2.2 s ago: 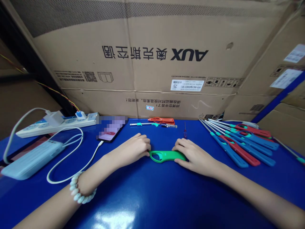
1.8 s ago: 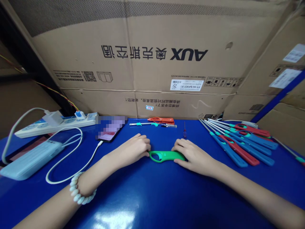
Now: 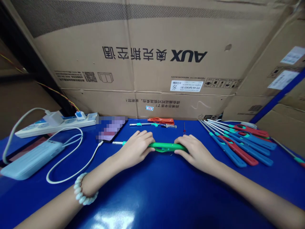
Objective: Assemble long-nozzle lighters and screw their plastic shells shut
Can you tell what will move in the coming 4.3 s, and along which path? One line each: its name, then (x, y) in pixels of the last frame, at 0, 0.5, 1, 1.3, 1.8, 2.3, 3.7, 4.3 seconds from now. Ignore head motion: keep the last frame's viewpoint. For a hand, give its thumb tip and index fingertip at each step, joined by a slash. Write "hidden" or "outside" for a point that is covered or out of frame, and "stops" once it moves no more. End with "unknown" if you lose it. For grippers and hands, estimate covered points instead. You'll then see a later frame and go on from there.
green long-nozzle lighter: (158, 146) (166, 155) (169, 142) (170, 143) (168, 154) (169, 154) (162, 148) (154, 149)
left hand: (154, 148)/(152, 148) (163, 154)/(162, 154) (151, 144)/(150, 137) (149, 139)/(144, 139) (163, 153)/(158, 156) (162, 151)/(162, 152) (161, 148)/(160, 146) (160, 152)/(163, 146)
right hand: (175, 150)/(176, 149) (169, 157)/(172, 159) (177, 146)/(179, 147) (178, 145)/(180, 147) (178, 151)/(175, 154) (174, 160)/(174, 156) (173, 154)/(173, 147) (173, 151)/(172, 143)

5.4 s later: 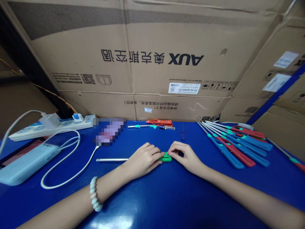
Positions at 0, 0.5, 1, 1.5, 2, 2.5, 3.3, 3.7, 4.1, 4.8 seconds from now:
small screwdriver: (183, 133) (183, 133) (183, 133) (183, 133) (183, 133) (183, 133) (182, 138) (181, 141) (180, 142) (173, 138)
right hand: (169, 151)/(170, 157) (169, 152)/(170, 156) (171, 153)/(170, 157) (169, 154)/(171, 154) (168, 154)/(170, 155) (170, 154)/(170, 155) (179, 142)/(177, 143) (189, 133)/(186, 132) (186, 135)/(183, 134) (171, 136)/(168, 133)

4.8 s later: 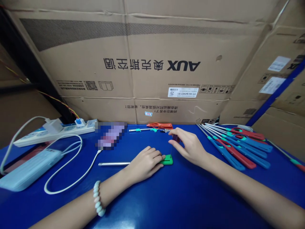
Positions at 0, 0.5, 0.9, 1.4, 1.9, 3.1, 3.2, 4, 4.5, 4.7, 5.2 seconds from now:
small screwdriver: (173, 141) (172, 145) stops
right hand: (171, 140)/(168, 137) (174, 141)/(167, 137) (175, 141)/(168, 141) (173, 143)/(167, 140) (174, 142)/(165, 136) (174, 144)/(173, 147) (173, 144)/(174, 147) (175, 142)/(167, 140) (172, 145)/(169, 143) (175, 144)/(164, 140) (176, 142)/(168, 141)

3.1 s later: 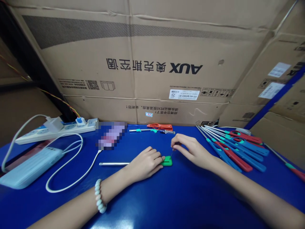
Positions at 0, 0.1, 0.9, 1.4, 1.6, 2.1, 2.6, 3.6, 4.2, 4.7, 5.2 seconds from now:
green long-nozzle lighter: (152, 162) (152, 162) (151, 162) (154, 163) (153, 164) (154, 163) (155, 163) (154, 164) (156, 163) (166, 165) (189, 169)
small screwdriver: (173, 149) (173, 149) (175, 148) (176, 151) (176, 150) (176, 150) (176, 149) (174, 150) (185, 140) (196, 155) (217, 154)
right hand: (175, 146)/(174, 149) (174, 147)/(174, 149) (175, 145)/(168, 142) (173, 147)/(170, 145) (176, 146)/(165, 142) (177, 145)/(169, 143) (175, 146)/(169, 145) (172, 147)/(169, 144) (184, 138)/(178, 134) (169, 172)/(170, 164) (186, 173)/(182, 161)

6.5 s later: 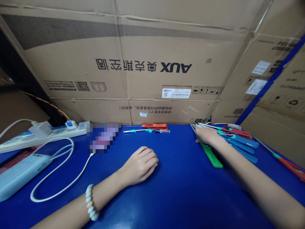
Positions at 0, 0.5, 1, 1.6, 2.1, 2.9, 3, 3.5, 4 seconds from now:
red lighter shell half: (154, 125) (154, 125) (154, 125) (150, 128) (158, 140) (159, 148) (159, 148) (167, 139) (163, 145)
red lighter shell half: (156, 128) (156, 128) (156, 128) (151, 130) (157, 143) (159, 151) (159, 151) (159, 150) (164, 160)
metal nozzle with green collar and wires: (141, 130) (141, 130) (141, 130) (140, 131) (140, 151) (142, 159) stops
left hand: (156, 163)/(158, 164) (156, 162)/(158, 163) (156, 162)/(157, 164) (153, 158)/(157, 160) (150, 151)/(154, 146) (153, 157)/(156, 149) (152, 156)/(155, 148) (150, 155)/(152, 154) (153, 162)/(154, 164)
right hand: (198, 139)/(197, 133) (177, 141)/(174, 144) (174, 142)/(175, 142) (152, 138)/(149, 130) (157, 158)/(151, 147) (165, 151)/(160, 146) (165, 151)/(162, 147) (174, 142)/(172, 138) (170, 149)/(168, 145)

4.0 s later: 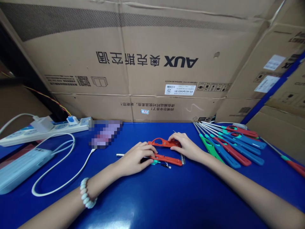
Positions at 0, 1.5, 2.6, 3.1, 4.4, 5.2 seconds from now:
red lighter shell half: (166, 159) (163, 152) (163, 153) (164, 153) (161, 153) (161, 153)
clear gas reservoir: (183, 159) (179, 160) (180, 159) (178, 154) (169, 146) (168, 150)
left hand: (154, 160)/(155, 162) (154, 158)/(160, 150) (154, 155)/(158, 149) (166, 147)/(169, 143) (161, 142)/(159, 143) (157, 145)/(152, 154)
right hand: (171, 147)/(170, 143) (183, 160)/(182, 160) (183, 161)/(183, 159) (181, 157)/(181, 154) (169, 149)/(170, 148) (166, 153)/(165, 151)

